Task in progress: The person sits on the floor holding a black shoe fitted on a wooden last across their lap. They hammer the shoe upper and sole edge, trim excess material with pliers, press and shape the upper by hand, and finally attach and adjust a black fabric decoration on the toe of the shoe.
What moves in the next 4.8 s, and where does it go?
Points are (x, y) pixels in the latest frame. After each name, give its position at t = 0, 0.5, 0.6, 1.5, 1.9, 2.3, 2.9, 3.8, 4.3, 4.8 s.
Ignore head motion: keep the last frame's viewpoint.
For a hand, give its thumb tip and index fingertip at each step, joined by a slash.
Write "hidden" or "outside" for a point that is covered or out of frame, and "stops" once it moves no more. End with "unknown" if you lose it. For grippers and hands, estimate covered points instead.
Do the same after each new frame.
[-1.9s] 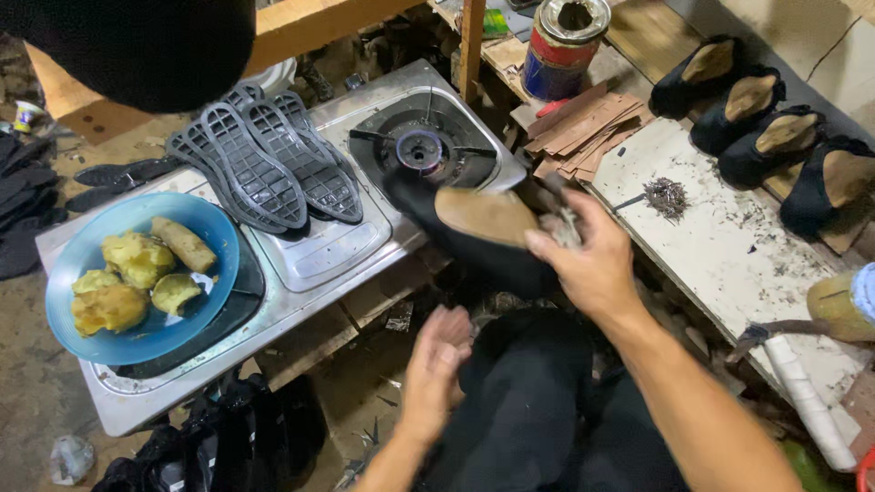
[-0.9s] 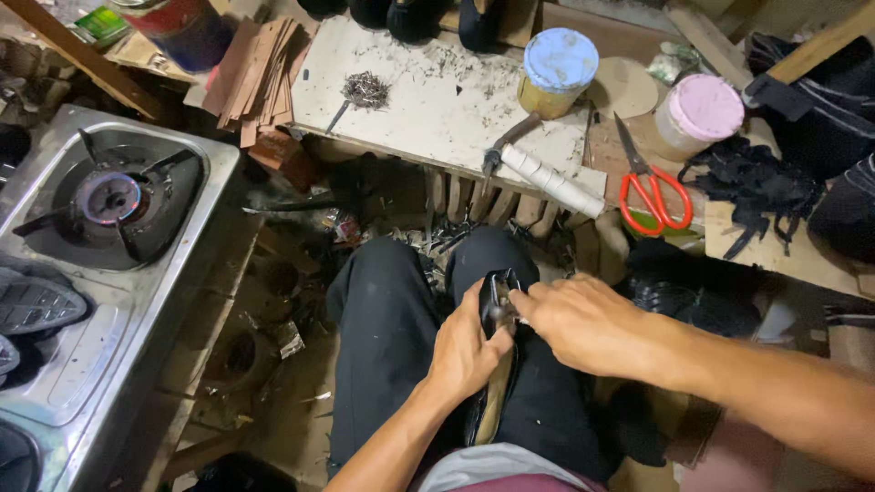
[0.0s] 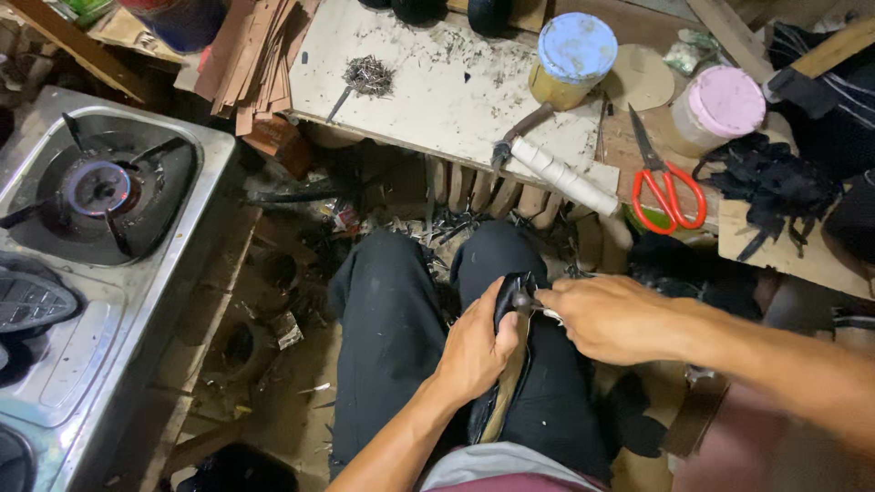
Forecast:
black shoe on wooden last with tan insole: (506, 366) (508, 366) (508, 367) (510, 370) (503, 366) (511, 373) (517, 380) (518, 385) (503, 376) (513, 385)
pliers with white-wrapped handles: (544, 309) (549, 307) (565, 310) (559, 321) (539, 317) (553, 321) (560, 329) (557, 334) (543, 330) (553, 347)
left hand: (513, 316)/(501, 278) (519, 323)/(504, 280) (520, 324)/(505, 278) (520, 316)/(514, 281) (504, 310)/(515, 280) (516, 321)/(523, 290) (522, 327)/(530, 298) (534, 341)/(529, 299) (507, 330)/(521, 297) (521, 336)/(532, 306)
right hand: (576, 325)/(551, 301) (581, 320)/(556, 301) (576, 332)/(548, 319) (575, 342)/(555, 330) (575, 334)/(532, 288) (590, 342)/(557, 303) (597, 352)/(580, 326) (589, 357)/(580, 341) (572, 357)/(542, 307) (583, 369)/(570, 320)

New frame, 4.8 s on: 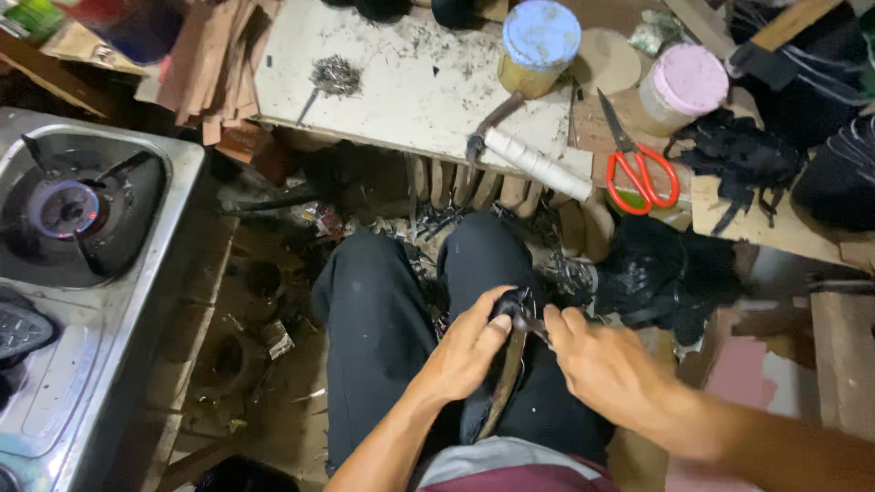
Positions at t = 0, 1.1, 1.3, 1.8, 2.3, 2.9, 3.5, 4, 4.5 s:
black shoe on wooden last with tan insole: (500, 369) (502, 372) (493, 374) (496, 377) (487, 380) (479, 388) (498, 390) (462, 357) (452, 325)
pliers with white-wrapped handles: (539, 329) (533, 345) (523, 346) (529, 348) (508, 356) (500, 374) (536, 367) (511, 278) (383, 52)
left hand: (504, 320)/(514, 290) (504, 323)/(502, 299) (495, 326)/(504, 300) (497, 327)/(496, 304) (479, 335)/(490, 306) (457, 347)/(464, 319) (488, 334)/(506, 321) (440, 291)/(451, 278) (435, 276)/(442, 264)
right hand: (569, 348)/(553, 302) (545, 373)/(534, 325) (529, 361)/(532, 323) (534, 375)/(527, 338) (515, 377)/(521, 335) (509, 402)/(499, 357) (538, 386)/(557, 397) (506, 298)/(528, 300) (368, 68)/(386, 57)

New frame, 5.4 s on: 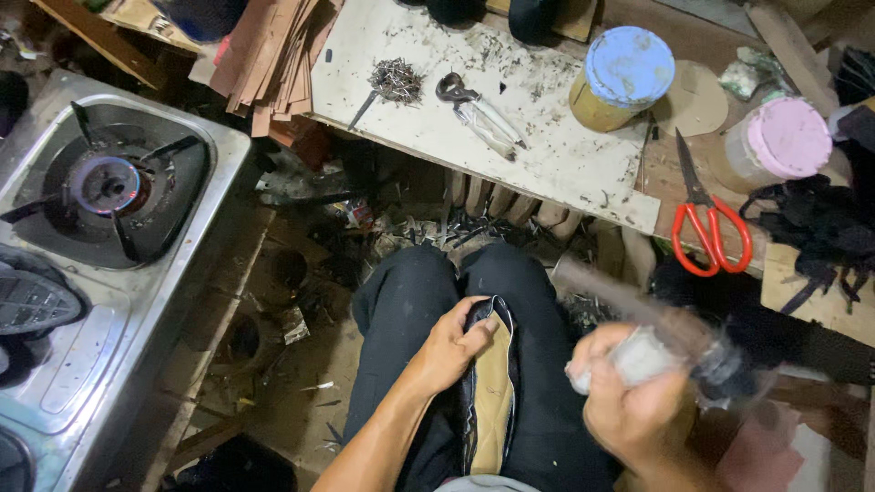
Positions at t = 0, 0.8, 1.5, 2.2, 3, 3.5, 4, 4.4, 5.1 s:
hammer with white-wrapped handle: (654, 353) (529, 340) (572, 381) (590, 421) (535, 351) (587, 415) (518, 380) (630, 227) (641, 228)
left hand: (493, 325)/(497, 309) (440, 276)/(493, 285) (439, 272)/(495, 286) (424, 274)/(497, 285) (438, 275)/(494, 284) (425, 271)/(500, 281) (420, 277)/(495, 284) (465, 303)/(489, 300) (485, 357)/(483, 328)
right hand: (597, 340)/(604, 326) (521, 362)/(523, 337) (531, 382)/(529, 355) (523, 402)/(535, 352) (537, 380)/(549, 352) (537, 400)/(536, 361) (526, 401)/(529, 352) (625, 249)/(641, 204) (556, 158)/(571, 126)

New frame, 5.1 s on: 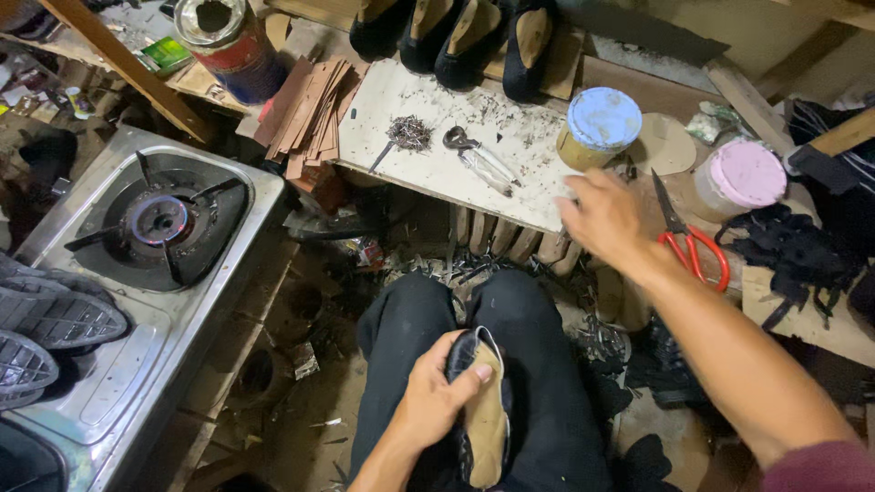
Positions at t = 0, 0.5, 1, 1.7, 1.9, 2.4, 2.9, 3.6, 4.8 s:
black shoe on wooden last with tan insole: (483, 407) (480, 404) (517, 408) (548, 436) (540, 427) (494, 360) (487, 364) (484, 369) (479, 385)
pliers with white-wrapped handles: (480, 160) (496, 154) (563, 424) (592, 428) (579, 424) (524, 340) (527, 370) (520, 350) (516, 389)
left hand: (487, 369)/(485, 345) (488, 371)/(482, 341) (530, 408)/(520, 357) (559, 439)/(547, 386) (555, 427)/(542, 374) (475, 345)/(490, 290) (476, 357)/(483, 315) (478, 369)/(487, 313) (468, 380)/(464, 339)
right hand: (542, 193)/(554, 168) (495, 152)/(493, 136) (587, 451)/(570, 443) (626, 468)/(584, 407) (588, 451)/(571, 395) (560, 365)/(532, 314) (533, 401)/(515, 351) (552, 370)/(513, 321) (531, 428)/(506, 366)

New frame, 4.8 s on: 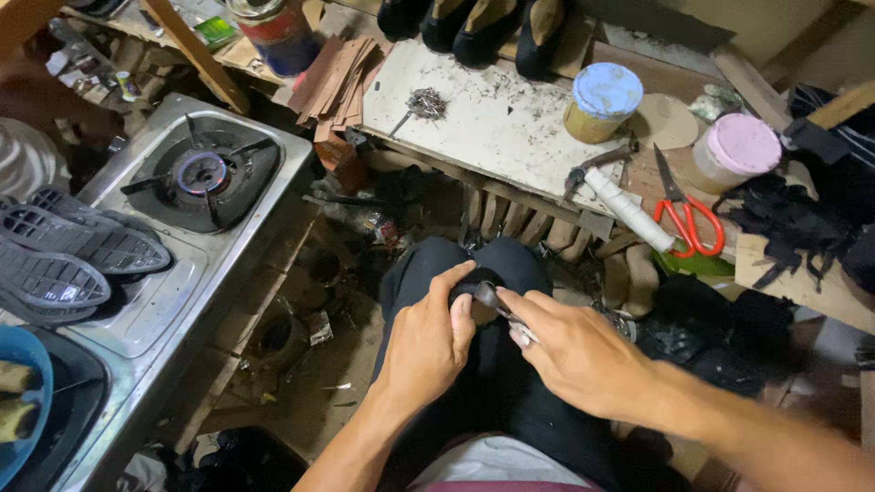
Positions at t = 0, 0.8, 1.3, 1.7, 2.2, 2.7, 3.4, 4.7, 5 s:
black shoe on wooden last with tan insole: (476, 306) (477, 319) (473, 324) (469, 327) (465, 327) (463, 327) (464, 328) (459, 328) (456, 325)
pliers with white-wrapped handles: (511, 321) (496, 345) (498, 359) (499, 379) (491, 391) (504, 387) (484, 384) (536, 374) (521, 379)
left hand: (466, 300)/(464, 266) (461, 315)/(461, 279) (457, 331)/(456, 301) (461, 353)/(459, 314) (453, 363)/(453, 328) (453, 376)/(451, 336) (449, 356)/(449, 326) (431, 349)/(432, 319) (416, 345)/(427, 318)
right hand: (521, 345)/(501, 289) (511, 371)/(496, 309) (508, 386)/(494, 325) (507, 398)/(495, 347) (496, 406)/(486, 367) (504, 408)/(482, 388) (494, 401)/(481, 364) (495, 371)/(480, 351) (482, 380)/(473, 373)

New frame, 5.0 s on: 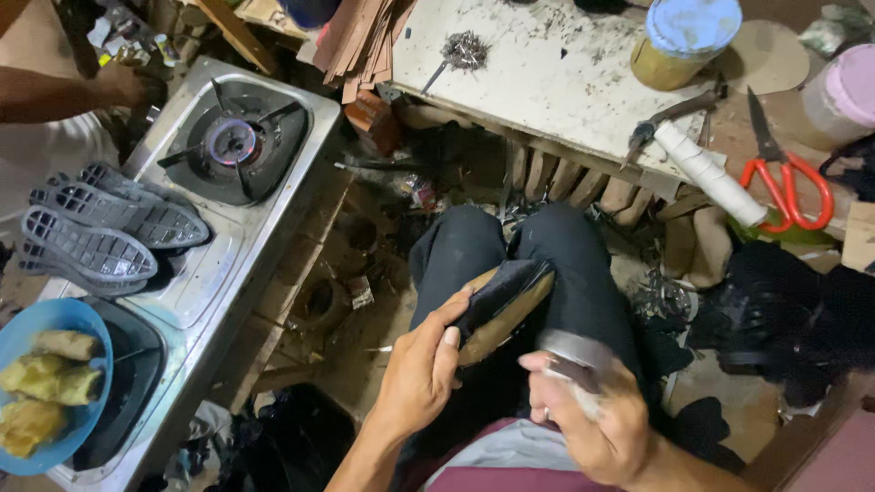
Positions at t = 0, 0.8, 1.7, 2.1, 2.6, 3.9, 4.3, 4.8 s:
black shoe on wooden last with tan insole: (498, 312) (517, 330) (531, 328) (528, 326) (530, 319) stops
pliers with white-wrapped handles: (571, 376) (796, 143) stops
hammer with white-wrapped handle: (697, 163) (697, 163) (619, 331) (664, 317) (599, 308) (648, 269) (689, 284) (614, 266)
left hand: (452, 333)/(465, 303) (500, 248)/(487, 250) (552, 232)/(557, 245) (548, 228)/(554, 240) (522, 199)/(559, 231) (505, 200)/(562, 235) stops
right hand: (526, 377)/(516, 366) (765, 136)/(810, 137) (611, 349)/(613, 343) (625, 325)/(619, 303) (599, 334)/(600, 307) (611, 289)/(612, 259) (647, 291)/(624, 299) (604, 283)/(611, 260)

